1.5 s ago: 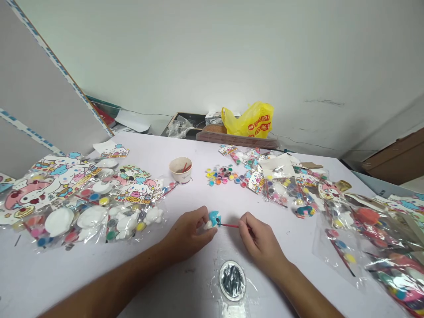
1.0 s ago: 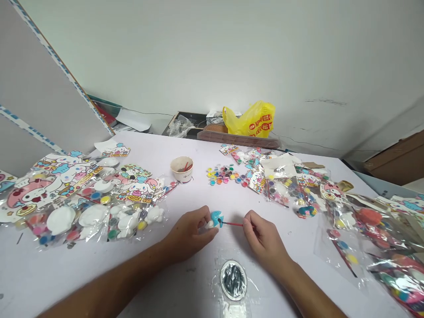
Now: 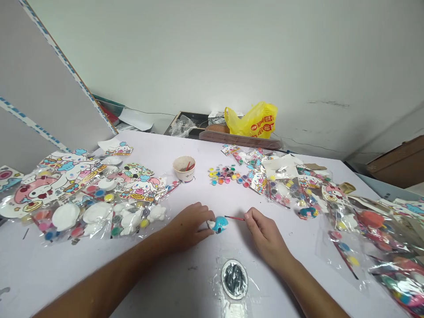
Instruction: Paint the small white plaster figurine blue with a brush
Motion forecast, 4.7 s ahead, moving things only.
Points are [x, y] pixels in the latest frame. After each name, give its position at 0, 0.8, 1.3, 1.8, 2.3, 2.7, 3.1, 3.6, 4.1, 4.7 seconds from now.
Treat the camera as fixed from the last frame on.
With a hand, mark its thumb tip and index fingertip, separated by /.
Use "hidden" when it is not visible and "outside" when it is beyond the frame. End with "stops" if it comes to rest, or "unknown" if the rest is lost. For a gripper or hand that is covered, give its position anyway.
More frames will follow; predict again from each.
small blue and white plaster figurine: [219, 224] [219, 225] [215, 220] [216, 221] [214, 216] [215, 218] [215, 219] [210, 220] [213, 216] [214, 217]
thin red paintbrush: [237, 218] [236, 220] [233, 223] [231, 226] [239, 217] [238, 218] [237, 218] [237, 218] [234, 214] [230, 222]
left hand: [212, 233]/[212, 227] [210, 230]/[212, 224] [208, 228]/[211, 224] [210, 229]/[211, 225] [207, 226]/[208, 222] [210, 238]/[211, 210] [211, 239]/[218, 212] [211, 235]/[207, 219] [209, 224]/[211, 221] [207, 223]/[211, 221]
right hand: [245, 214]/[253, 230] [244, 216]/[249, 230] [242, 219]/[247, 234] [239, 221]/[243, 237] [248, 212]/[252, 231] [247, 212]/[252, 231] [247, 213]/[252, 232] [247, 213]/[252, 232] [242, 215]/[247, 228] [236, 220]/[248, 235]

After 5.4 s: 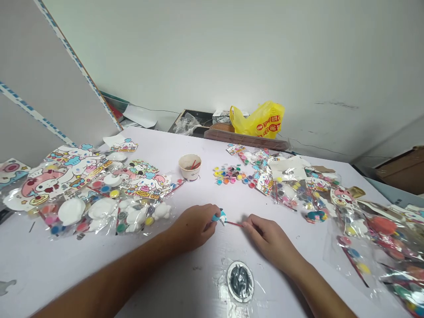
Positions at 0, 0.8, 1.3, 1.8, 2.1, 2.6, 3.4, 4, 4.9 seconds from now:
thin red paintbrush: [236, 224] [235, 225] [246, 201] [227, 178] [227, 178] [226, 176] [225, 177] [225, 178] [239, 217]
right hand: [243, 223]/[256, 237] [244, 223]/[255, 233] [254, 200]/[261, 217] [230, 177]/[237, 181] [228, 178]/[232, 181] [228, 176]/[231, 180] [228, 173]/[230, 180] [229, 172]/[234, 181] [247, 205]/[253, 219]

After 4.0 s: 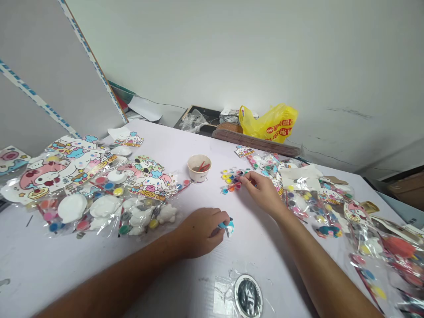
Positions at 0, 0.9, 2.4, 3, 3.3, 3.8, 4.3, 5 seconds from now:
thin red paintbrush: [235, 183] [248, 226] stops
right hand: [240, 177]/[244, 186] [259, 215]/[263, 230] [259, 214]/[263, 228] [259, 213]/[263, 228] [255, 216]/[259, 231] stops

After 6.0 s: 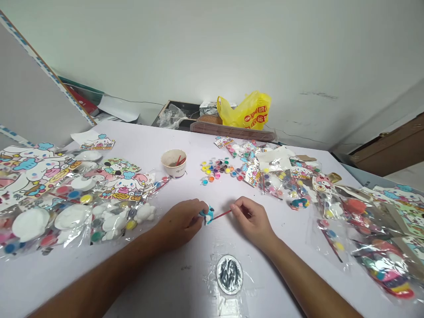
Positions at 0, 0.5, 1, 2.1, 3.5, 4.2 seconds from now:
right hand: [233, 205]/[236, 215] [233, 205]/[237, 215] [234, 204]/[237, 213] [230, 203]/[236, 214] [228, 193]/[233, 208] [229, 193]/[234, 207]

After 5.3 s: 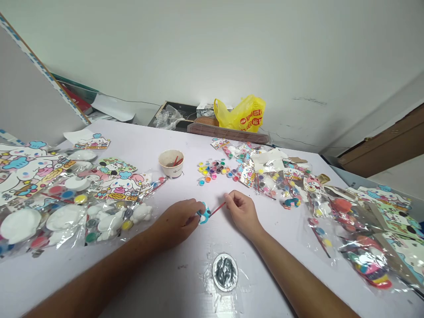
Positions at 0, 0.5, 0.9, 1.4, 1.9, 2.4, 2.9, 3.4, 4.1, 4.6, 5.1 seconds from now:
thin red paintbrush: [218, 208] [218, 208] [218, 207] [219, 208] [220, 214] [220, 214] [211, 177] [209, 177] [211, 177] [221, 215] [221, 214]
left hand: [195, 217]/[201, 219] [195, 217]/[201, 219] [195, 216]/[201, 219] [195, 215]/[202, 219] [193, 218]/[205, 210] [198, 222]/[201, 216] [197, 220]/[204, 220] stops
right hand: [225, 194]/[231, 208] [223, 194]/[229, 208] [223, 194]/[227, 208] [226, 195]/[230, 209] [227, 199]/[233, 212] [227, 201]/[231, 213] [221, 174]/[224, 180] [213, 173]/[216, 182] [220, 167]/[223, 179] [232, 207]/[234, 217] [230, 207]/[233, 217]

